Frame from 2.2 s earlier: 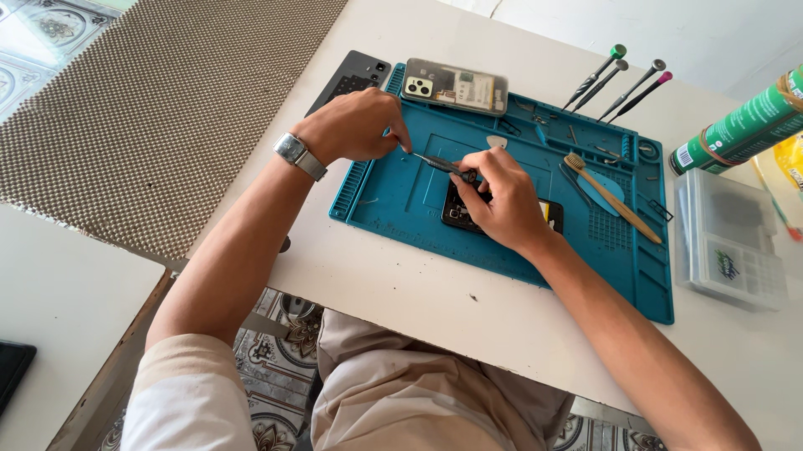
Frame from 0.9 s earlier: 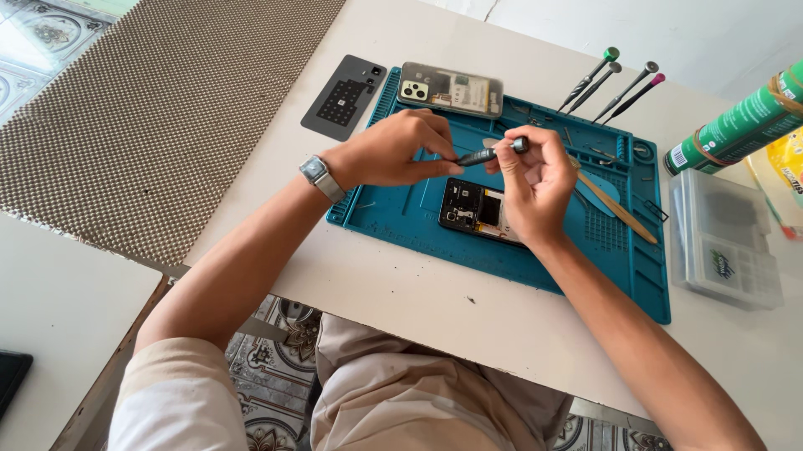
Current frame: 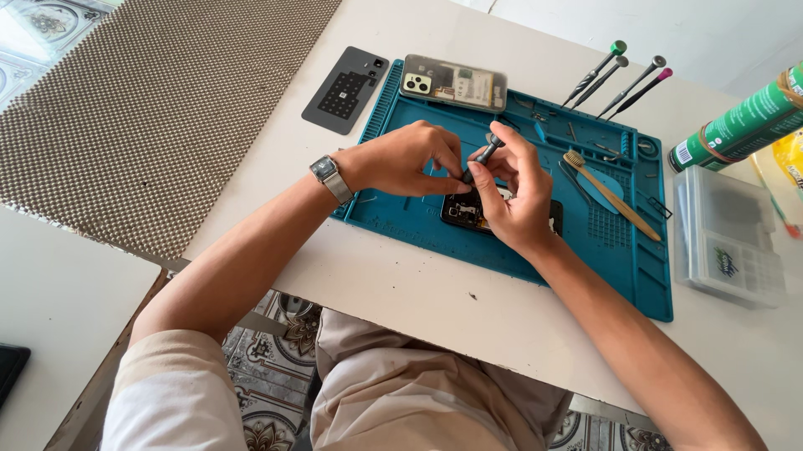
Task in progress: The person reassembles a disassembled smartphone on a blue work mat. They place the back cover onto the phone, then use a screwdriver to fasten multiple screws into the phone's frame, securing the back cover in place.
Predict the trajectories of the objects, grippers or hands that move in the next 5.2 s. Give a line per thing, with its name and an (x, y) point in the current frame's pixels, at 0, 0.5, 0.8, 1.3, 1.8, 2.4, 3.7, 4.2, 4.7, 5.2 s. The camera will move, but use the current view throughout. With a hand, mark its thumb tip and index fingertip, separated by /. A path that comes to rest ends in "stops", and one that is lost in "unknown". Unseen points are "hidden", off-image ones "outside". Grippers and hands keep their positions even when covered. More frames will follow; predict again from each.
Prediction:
dark gray precision screwdriver: (482, 158) (476, 161) (475, 164) (473, 171) (471, 171) (471, 164) (480, 157) (599, 128) (628, 148) (543, 159)
left hand: (461, 195)/(456, 190) (457, 196)/(452, 192) (456, 199)/(451, 195) (444, 160)/(457, 168) (421, 150)/(442, 162) (418, 151)/(441, 165) (412, 153)/(441, 163) (392, 134)/(402, 135) (396, 145)/(400, 137) (392, 145)/(394, 143)
right hand: (473, 165)/(493, 125) (466, 171)/(484, 132) (468, 173)/(482, 138) (485, 171)/(483, 145) (483, 170)/(472, 146) (483, 162)/(474, 134) (469, 171)/(481, 133) (594, 129)/(637, 91) (621, 149)/(661, 117) (537, 161)/(567, 129)

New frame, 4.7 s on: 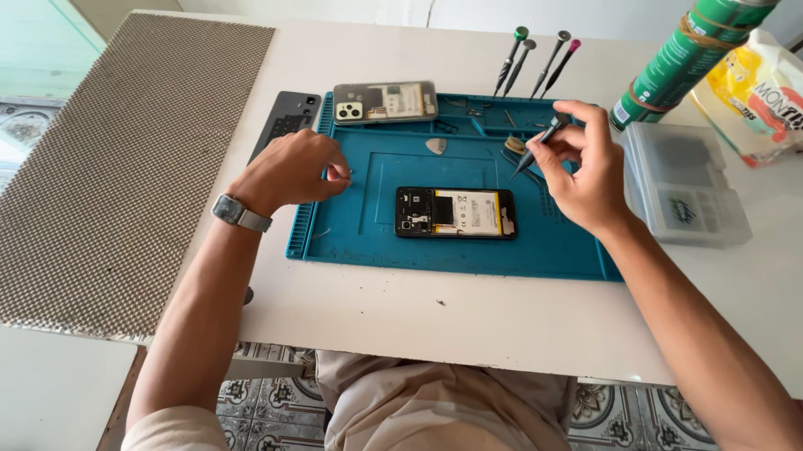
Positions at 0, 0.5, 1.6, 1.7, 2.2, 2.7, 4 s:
dark gray precision screwdriver: (540, 143) (462, 169) (414, 154) (445, 167) (485, 192) (492, 193) (490, 201)
left hand: (338, 182)/(342, 174) (336, 182)/(337, 180) (376, 206)/(387, 180) (393, 213)/(403, 190) (440, 232)/(442, 223) (442, 230)/(447, 221) (444, 235)/(438, 225)
right hand: (535, 144)/(558, 109) (458, 172)/(474, 139) (412, 158)/(427, 129) (445, 168)/(465, 141) (491, 191)/(517, 163) (498, 192)/(525, 166) (493, 204)/(521, 177)

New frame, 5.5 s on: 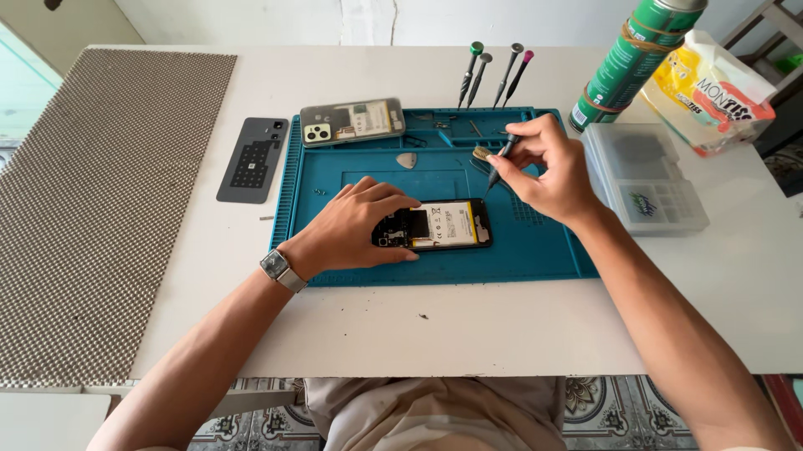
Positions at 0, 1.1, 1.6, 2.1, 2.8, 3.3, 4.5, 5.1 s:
dark gray precision screwdriver: (501, 160) (497, 173) (491, 172) (489, 171) (490, 171) (486, 170) (475, 161) (454, 206)
left hand: (412, 260)/(416, 204) (412, 260)/(411, 211) (411, 261)/(410, 212) (411, 262)/(411, 205) (406, 242)/(405, 187) (286, 180)/(305, 179) (325, 195)/(324, 188) (387, 187)/(394, 202)
right hand: (496, 159)/(513, 133) (494, 159)/(510, 157) (489, 156)/(495, 144) (494, 149)/(490, 152) (492, 145)/(496, 152) (488, 152)/(489, 142) (468, 181)/(473, 132) (454, 213)/(460, 202)

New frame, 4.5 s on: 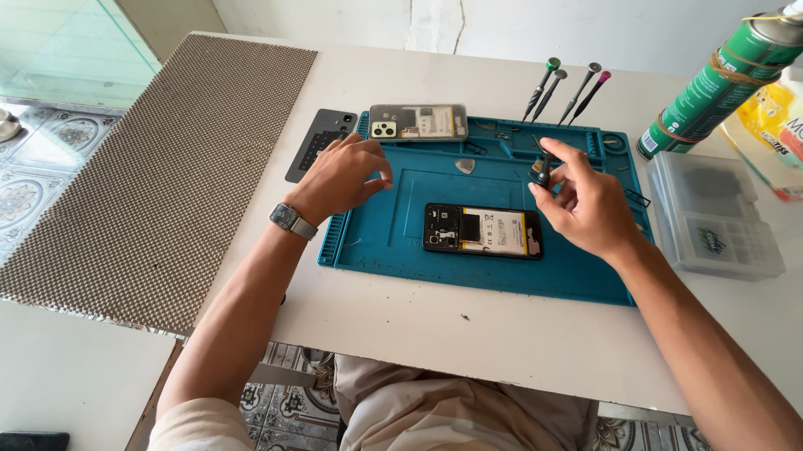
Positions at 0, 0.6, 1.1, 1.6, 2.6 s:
dark gray precision screwdriver: (543, 170) (519, 212) (510, 223) (509, 223) (564, 176)
left hand: (388, 187)/(388, 181) (453, 186)/(457, 202) (463, 201)/(466, 220) (464, 200)/(468, 219) (461, 188)/(470, 178)
right hand: (533, 190)/(546, 142) (517, 219)/(525, 209) (505, 229)/(510, 217) (502, 230)/(507, 217) (557, 179)/(592, 154)

